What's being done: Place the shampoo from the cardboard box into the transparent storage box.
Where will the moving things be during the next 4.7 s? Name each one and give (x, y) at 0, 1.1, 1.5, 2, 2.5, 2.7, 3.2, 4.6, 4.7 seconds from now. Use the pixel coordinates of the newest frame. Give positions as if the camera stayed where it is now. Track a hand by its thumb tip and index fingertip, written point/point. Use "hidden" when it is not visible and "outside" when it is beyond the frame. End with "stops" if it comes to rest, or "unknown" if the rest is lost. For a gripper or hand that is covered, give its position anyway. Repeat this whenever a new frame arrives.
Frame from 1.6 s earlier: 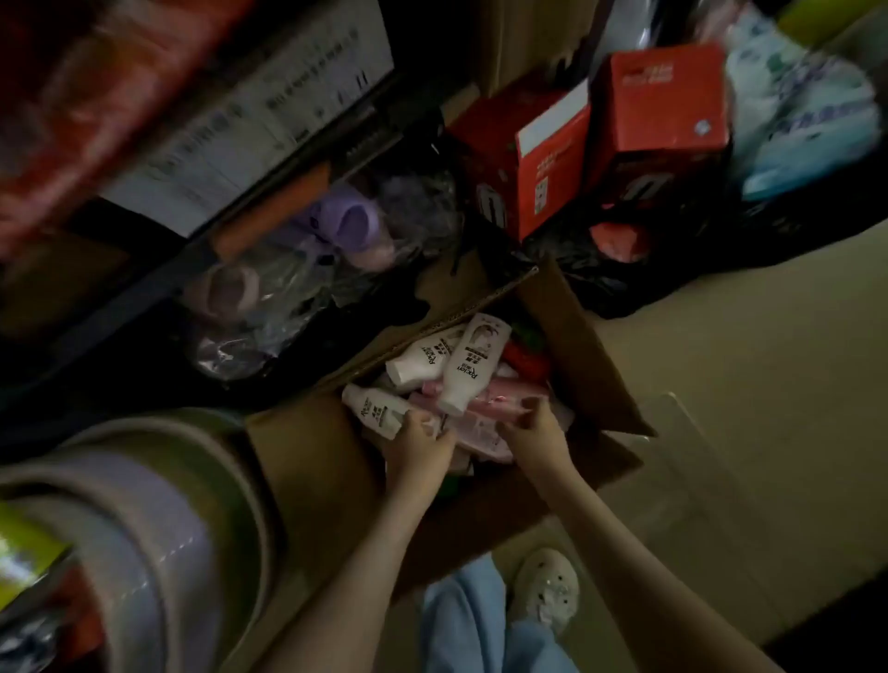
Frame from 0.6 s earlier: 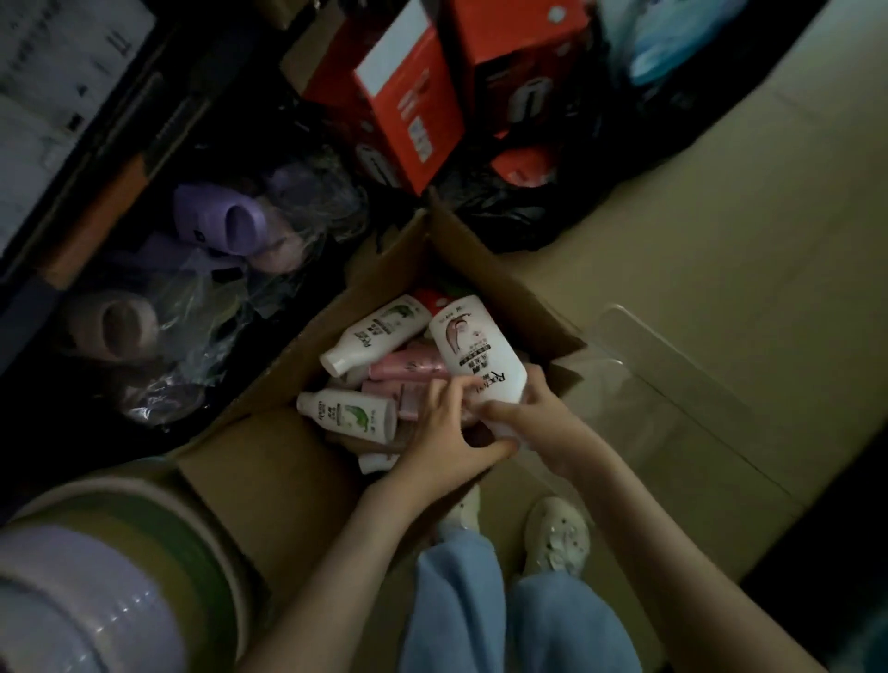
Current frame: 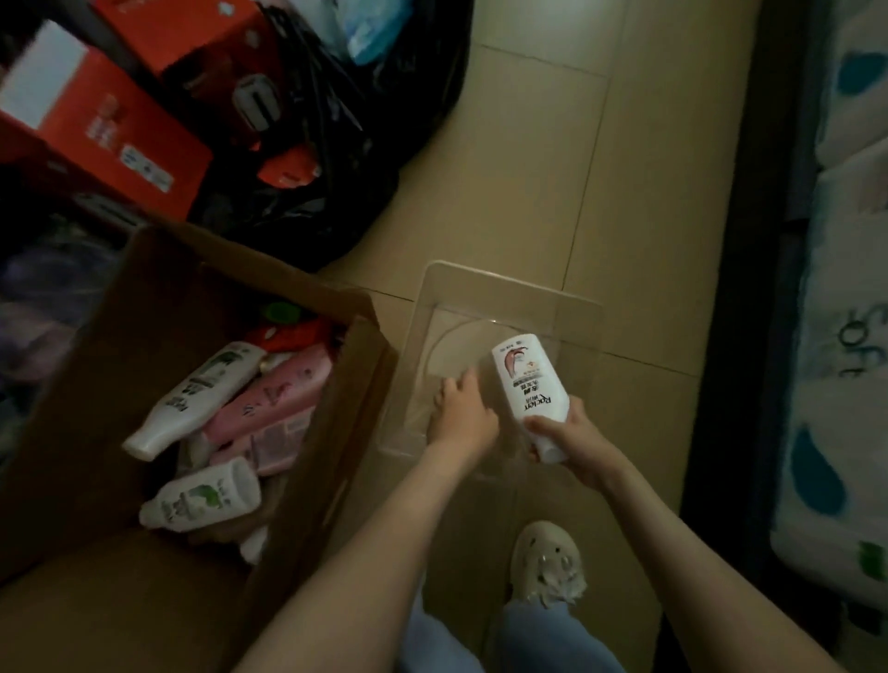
white shampoo bottle with pink picture: (531, 389) (500, 392) stops
white shampoo bottle with dark green picture: (194, 400) (194, 400) (212, 388) (219, 382) (480, 210) (553, 308) (481, 358) hidden hidden
deep pink shampoo bottle: (271, 395) (271, 395) (271, 395) (269, 395) (440, 271) (547, 345) (522, 392) hidden hidden
left hand: (489, 407)/(470, 364) (232, 394)/(178, 364) (212, 425)/(173, 395) (211, 434)/(181, 411) (423, 277)/(387, 204) (507, 350)/(499, 303) (467, 405)/(441, 371) (236, 520)/(228, 452) (230, 516)/(229, 451)
right hand: (524, 424)/(547, 401) (138, 369)/(70, 311) (295, 410)/(246, 375) (309, 396)/(266, 354) (419, 307)/(419, 220) (517, 352)/(527, 316) (496, 407)/(540, 378) (300, 472)/(248, 422) (301, 471)/(255, 413)

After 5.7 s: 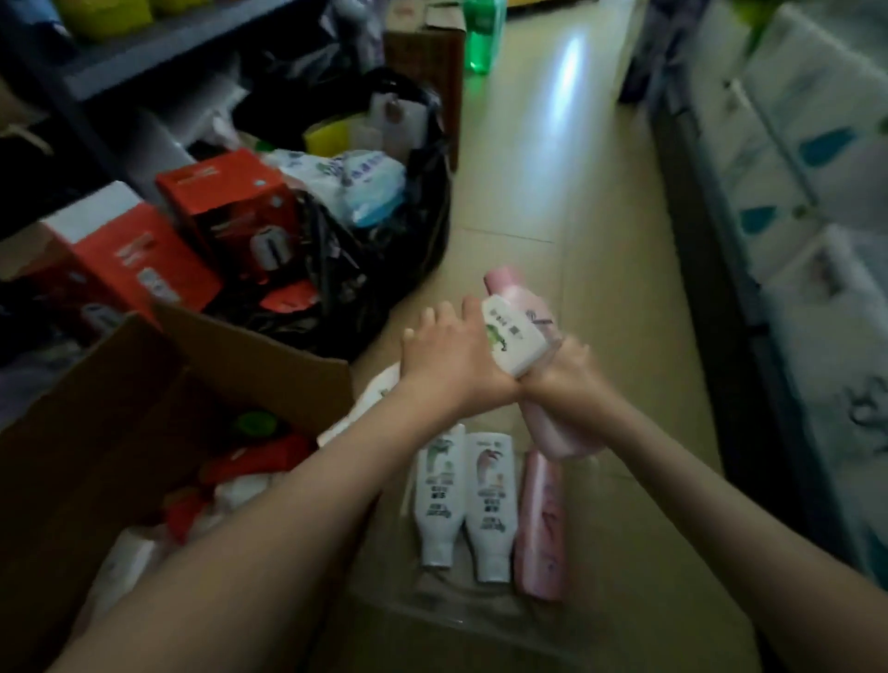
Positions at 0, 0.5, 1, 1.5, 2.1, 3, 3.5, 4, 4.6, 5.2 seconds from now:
white shampoo bottle with green picture: (437, 368) (508, 448) (434, 512) (415, 499) stops
light pink shampoo bottle: (542, 368) (533, 450) (526, 505) (522, 522) stops
white bottle with blue label: (227, 530) (227, 530) (227, 530) (227, 530) (270, 543) (178, 392) (480, 459) (454, 504) stops
white bottle with yellow label: (247, 490) (247, 490) (247, 490) (247, 490) (266, 493) (228, 319) (546, 482) (489, 499) stops
tall pearl-white shampoo bottle: (122, 576) (122, 576) (122, 576) (122, 576) (122, 576) (122, 576) (122, 576) (122, 576) (86, 629) (127, 623)
red shampoo bottle with gold cap: (258, 458) (258, 458) (258, 458) (258, 458) (258, 458) (258, 458) (258, 458) (258, 458) (231, 468) (268, 467)
left hand: (531, 382)/(473, 309) (556, 441)/(503, 374) (473, 469)/(414, 425) (145, 325)/(138, 332) (236, 589)/(250, 542) (235, 357)/(200, 363) (512, 461)/(470, 445) (450, 365)/(444, 351) (161, 586)/(97, 548) (201, 580)/(155, 546)
right hand: (498, 363)/(518, 364) (491, 472)/(543, 450) (504, 484)/(555, 448) (116, 248)/(122, 213) (257, 508)/(246, 465) (210, 293)/(226, 269) (514, 435)/(547, 429) (427, 319)/(454, 279) (228, 505)/(221, 484) (275, 507)/(275, 454)

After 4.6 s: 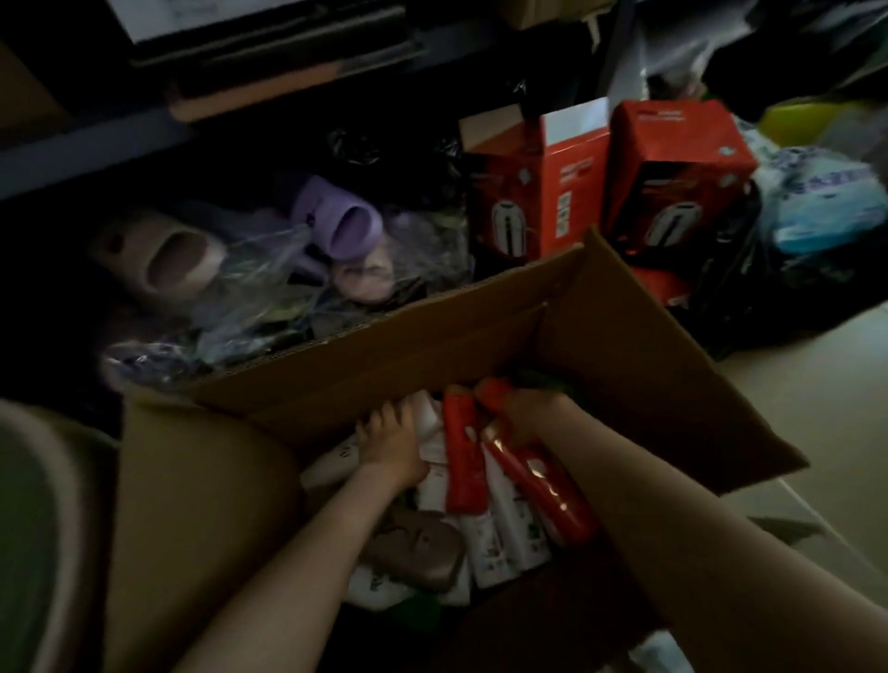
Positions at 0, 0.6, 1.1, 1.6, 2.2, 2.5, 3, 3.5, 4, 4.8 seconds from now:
tall pearl-white shampoo bottle: (369, 441) (390, 459) (755, 445) outside outside (722, 649) (712, 629) stops
red shampoo bottle with gold cap: (511, 405) (536, 427) (813, 358) outside outside outside outside stops
red shampoo bottle with gold cap: (463, 451) (463, 451) (463, 451) (463, 451) (463, 451) (463, 451) (463, 451) (466, 446) (489, 448) outside
red shampoo bottle with gold cap: (538, 482) (538, 482) (538, 482) (538, 482) (538, 482) (538, 482) (538, 482) (525, 476) (564, 418) outside
left hand: (426, 459)/(404, 393) (452, 480)/(433, 421) outside/(797, 325) outside outside (812, 657)/(752, 541) (570, 343)/(547, 329) (497, 453)/(456, 425) (522, 419)/(513, 433) outside/(856, 609)
right hand: (501, 439)/(498, 413) (529, 471)/(545, 419) (778, 404)/(794, 361) outside outside outside (593, 224)/(597, 199) (516, 507)/(546, 444) (536, 437)/(550, 404) outside

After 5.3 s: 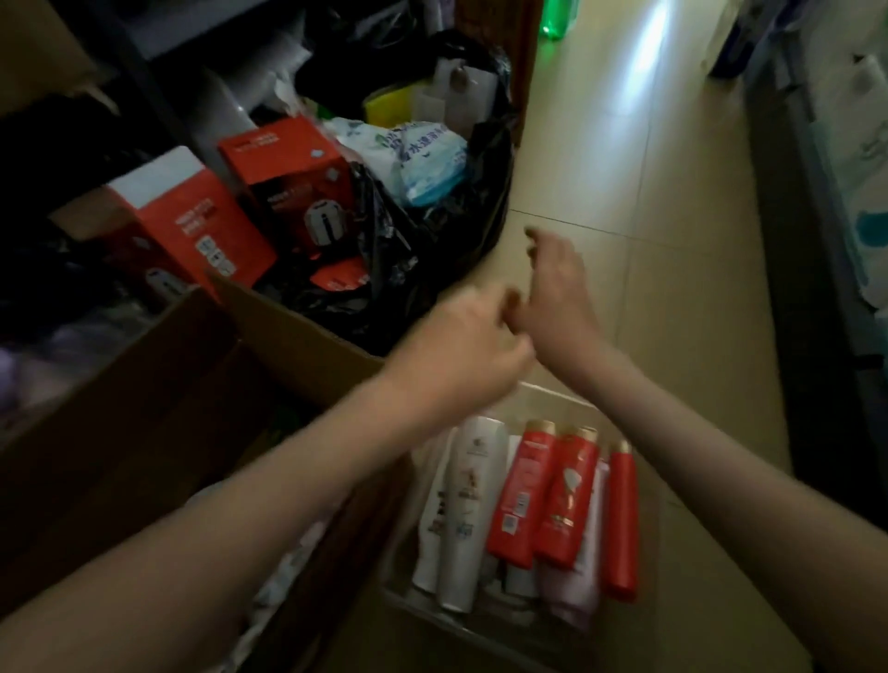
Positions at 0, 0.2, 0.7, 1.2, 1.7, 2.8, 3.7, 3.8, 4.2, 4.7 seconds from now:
white shampoo bottle: (215, 530) (215, 530) (211, 524) (223, 522) (181, 375) (507, 497) stops
green shampoo bottle: (304, 408) (304, 408) (304, 408) (279, 439) (197, 266) (596, 530) stops
taupe shampoo bottle: (158, 632) (158, 632) (158, 632) (158, 632) hidden hidden (161, 622) (177, 622) (182, 593) (252, 498)
white shampoo bottle with green picture: (332, 528) (332, 528) (332, 528) (332, 528) (332, 528) hidden (322, 522) (316, 521) (288, 487) (275, 374)
left hand: (526, 334)/(517, 301) (290, 324)/(250, 284) (252, 519)/(198, 504) (262, 503)/(200, 492) (227, 345)/(155, 283) (522, 386)/(518, 349) (233, 655)/(255, 541) (216, 670)/(234, 551) (205, 614)/(203, 551) (272, 507)/(256, 473)
right hand: (501, 286)/(532, 230) (254, 283)/(240, 260) (293, 487)/(262, 430) (279, 474)/(254, 464) (194, 302)/(168, 255) (509, 320)/(540, 278) (302, 568)/(316, 483) (302, 571)/(314, 474) (274, 513)/(284, 463) (325, 401)/(288, 348)

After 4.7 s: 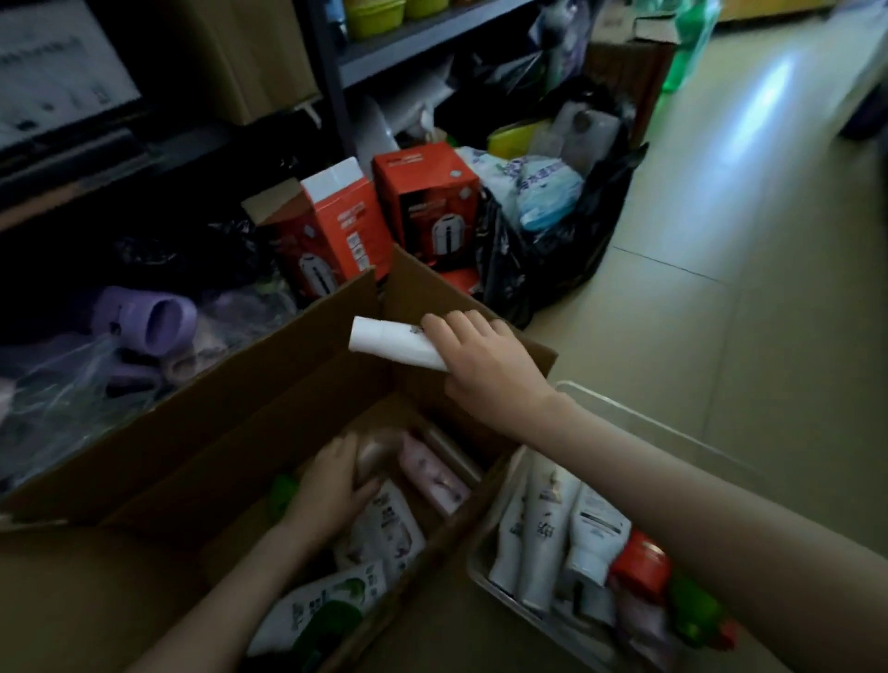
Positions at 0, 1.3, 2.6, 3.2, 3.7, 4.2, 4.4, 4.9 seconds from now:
taupe shampoo bottle: (358, 465) (656, 509) hidden hidden hidden hidden (673, 536) (673, 536)
white shampoo bottle with green picture: (423, 348) (755, 548) hidden hidden hidden (748, 585) stops
white shampoo bottle with pink picture: (394, 527) (394, 527) (394, 527) (407, 509) (362, 393) (657, 477) (637, 503) (610, 498)
pink shampoo bottle: (433, 475) (433, 475) (399, 469) (397, 449) (399, 347) (750, 479) (728, 551) (723, 503)
left hand: (384, 472)/(373, 440) (632, 605)/(688, 599) (406, 567)/(370, 493) (410, 491)/(385, 479) (396, 378)/(346, 356) (724, 484)/(630, 411) (671, 523)/(612, 435) (662, 399)/(644, 331)
right hand: (461, 379)/(437, 328) (712, 520)/(755, 494) (380, 484)/(399, 454) (385, 475)/(403, 418) (372, 364)/(384, 293) (697, 424)/(744, 409) (690, 498)/(756, 480) (646, 378)/(698, 320)

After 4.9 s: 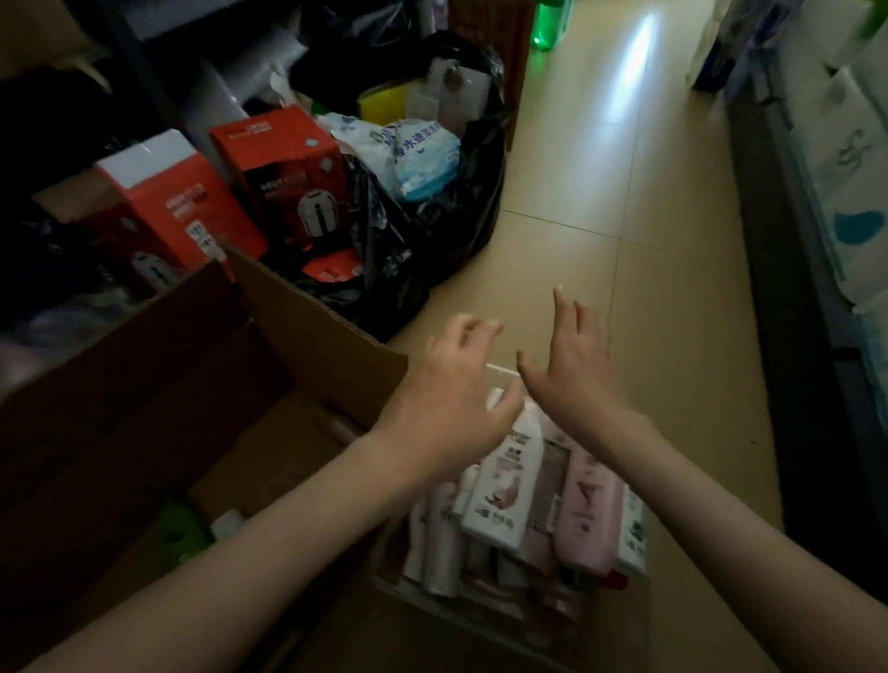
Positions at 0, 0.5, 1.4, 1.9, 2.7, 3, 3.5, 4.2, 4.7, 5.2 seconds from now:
off-white shampoo bottle: hidden hidden (248, 460) (329, 330) (469, 447) (452, 455) (444, 467) (403, 518) hidden hidden
taupe shampoo bottle: hidden hidden (282, 421) (387, 274) (584, 480) (580, 481) (532, 567) outside hidden hidden
white shampoo bottle with green picture: (200, 610) (200, 610) (200, 610) (200, 610) (200, 610) (200, 610) (200, 610) (200, 610) (200, 610) (155, 597)
light pink shampoo bottle: (141, 671) (141, 671) (141, 671) (141, 671) (141, 671) (141, 671) (141, 671) (141, 671) (168, 654) (187, 640)
left hand: (522, 370)/(502, 299) (290, 483)/(222, 437) (277, 458)/(211, 421) (361, 282)/(282, 211) (512, 439)/(480, 383) (507, 450)/(465, 399) (493, 481)/(477, 424) (287, 339)/(264, 290) (218, 614)/(161, 592) (247, 650)/(238, 583)
right hand: (519, 346)/(562, 280) (173, 393)/(142, 364) (266, 454)/(291, 391) (355, 278)/(397, 260) (548, 470)/(598, 427) (556, 484)/(598, 455) (539, 602)/(554, 548) (338, 289)/(342, 228) (137, 546)/(75, 516) (222, 577)/(198, 523)

